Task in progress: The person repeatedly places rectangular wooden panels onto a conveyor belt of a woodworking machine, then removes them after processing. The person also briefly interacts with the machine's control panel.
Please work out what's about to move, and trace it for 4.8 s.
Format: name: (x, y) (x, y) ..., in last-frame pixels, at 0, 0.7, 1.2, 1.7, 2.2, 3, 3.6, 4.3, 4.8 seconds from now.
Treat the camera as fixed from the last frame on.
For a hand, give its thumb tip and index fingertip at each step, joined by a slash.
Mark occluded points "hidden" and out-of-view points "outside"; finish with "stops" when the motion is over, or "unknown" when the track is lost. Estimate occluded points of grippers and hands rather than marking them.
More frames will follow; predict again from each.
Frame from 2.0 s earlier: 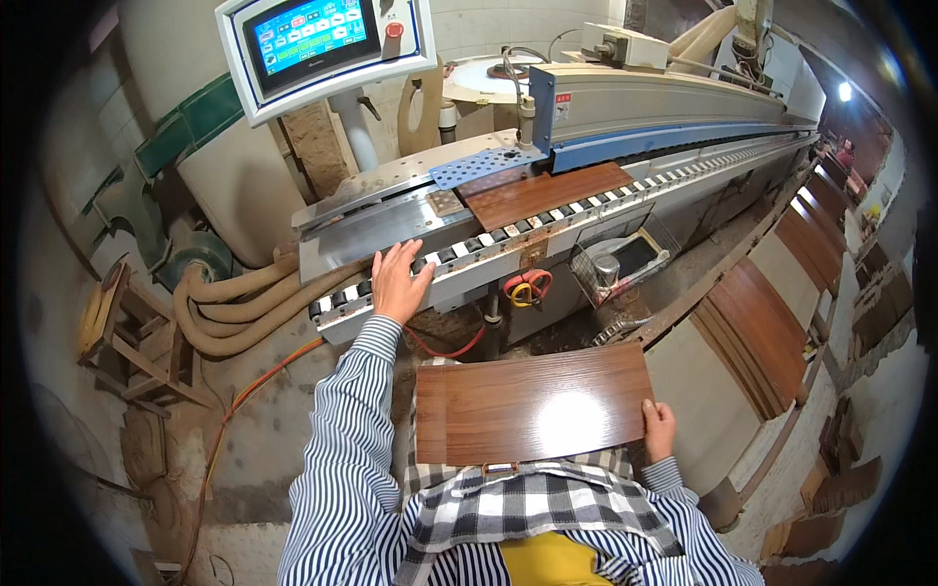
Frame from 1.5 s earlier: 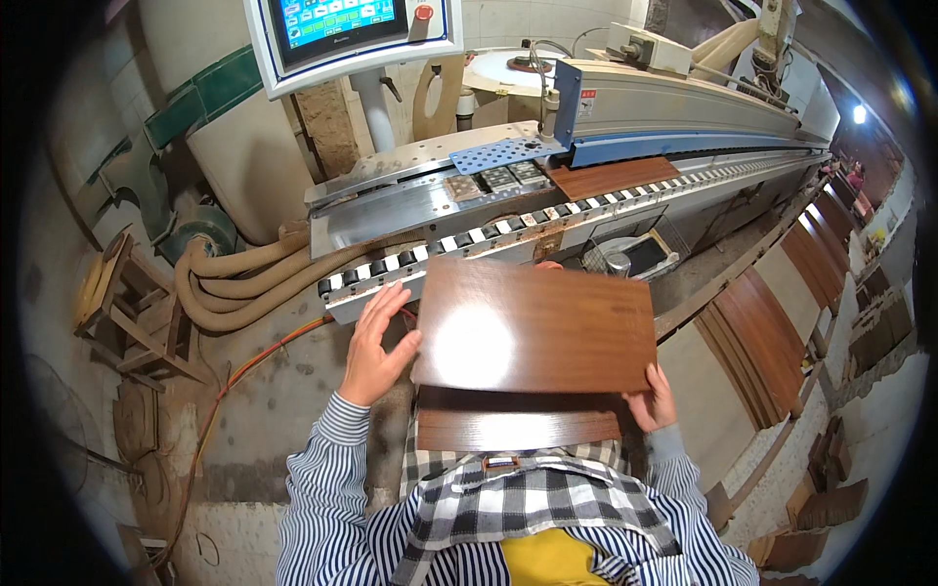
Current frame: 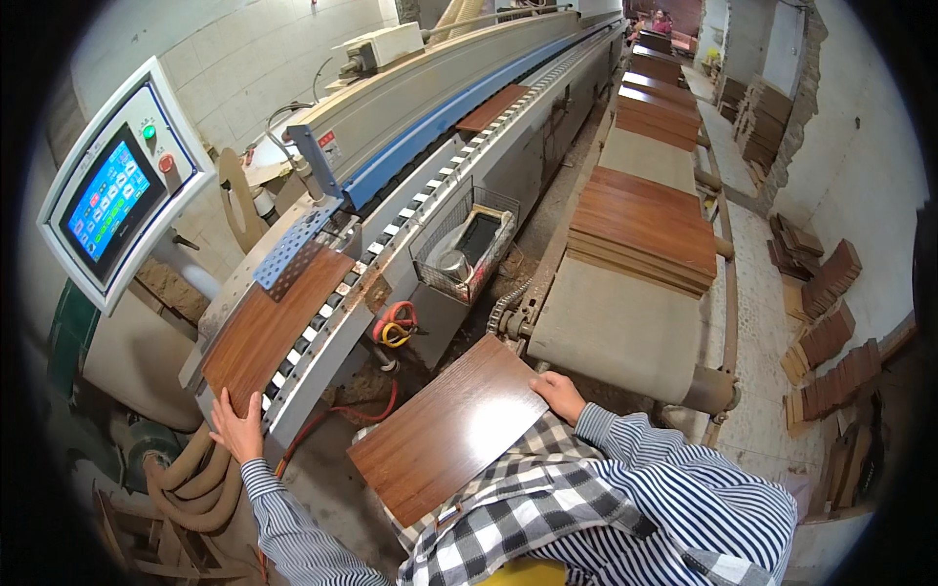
brown wood-grain panel: (276, 319) (277, 340) (252, 362) (250, 352) (248, 343) (470, 104) stops
brown wood-grain panel: (448, 428) (452, 428) (458, 430) (459, 428) (458, 428) (435, 383) (297, 354) (268, 331) (267, 331)
right hand: (530, 383)/(531, 389) (536, 381)/(534, 390) (543, 376)/(541, 388) (543, 377)/(544, 387) (544, 379)/(539, 386) (558, 357)/(539, 346) (410, 309)/(390, 310) (587, 360)/(597, 332) (589, 360)/(598, 332)

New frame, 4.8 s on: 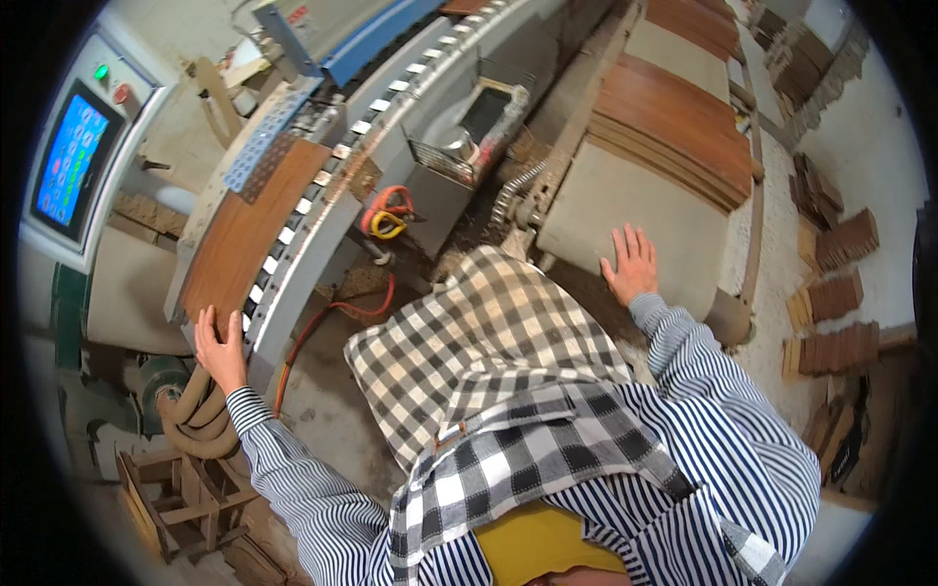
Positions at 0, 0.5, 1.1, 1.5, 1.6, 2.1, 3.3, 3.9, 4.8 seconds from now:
brown wood-grain panel: (252, 234) (230, 234) (234, 220) (244, 206) (246, 204) (254, 197) outside stops
brown wood-grain panel: (674, 125) (674, 125) (674, 125) (674, 125) (674, 125) (674, 125) (664, 127) (660, 137) (625, 214)
left hand: (232, 316)/(209, 308) (227, 337)/(207, 327) (232, 331)/(214, 324) (241, 309)/(221, 304) unknown
right hand: (604, 262)/(618, 232) (608, 264)/(621, 232) (609, 264)/(621, 232) (609, 264)/(621, 232) (609, 264)/(621, 232) (607, 263)/(620, 231) (758, 179)/(743, 178) (753, 170)/(742, 166) (722, 209)/(694, 209)

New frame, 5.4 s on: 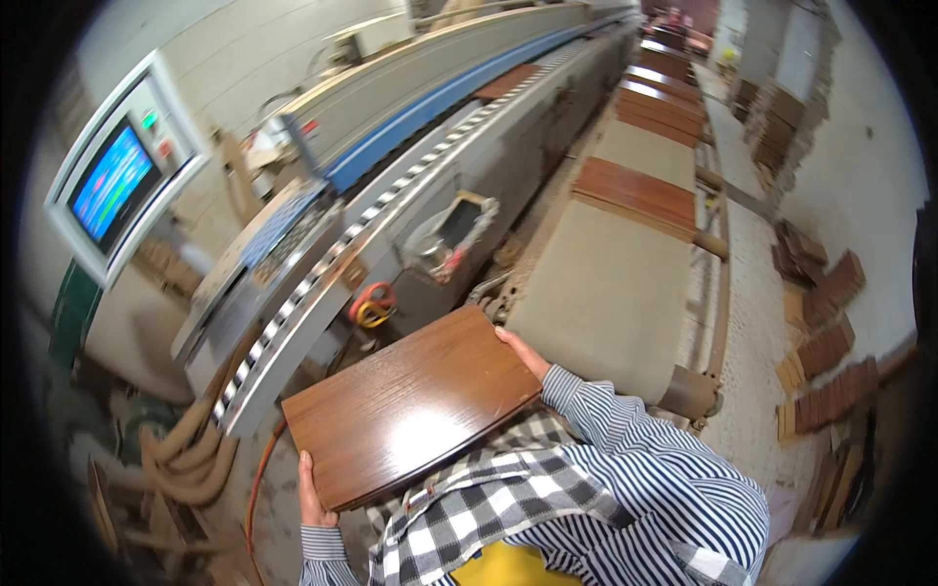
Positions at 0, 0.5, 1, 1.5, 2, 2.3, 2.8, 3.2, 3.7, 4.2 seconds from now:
brown wood-grain panel: (413, 404) (377, 436) (354, 409) (253, 337) (253, 303) (283, 269) (325, 228) stops
brown wood-grain panel: hidden hidden (428, 461) (428, 461) (388, 430) (395, 421) (413, 411) (349, 363) (277, 322) (267, 297)
stack of brown wood-grain panels: hidden hidden hidden hidden hidden hidden (302, 466) (302, 466) (302, 466) (347, 440)
left hand: (304, 456)/(318, 441) (318, 500)/(306, 488) (305, 485)/(286, 473) (250, 410)/(229, 392) (247, 365)/(225, 364) (276, 323)/(252, 322) (258, 338)/(249, 323) (259, 427)/(237, 398) (251, 397)/(229, 382) (247, 360)/(222, 356)
right hand: (501, 330)/(480, 339) (490, 374)/(482, 366) (479, 352)/(465, 330) (377, 272)/(364, 278) (501, 369)/(500, 345) (489, 376)/(499, 362) (533, 353)/(522, 353) (492, 314)/(475, 308) (403, 306)/(394, 299) (489, 378)/(497, 362)

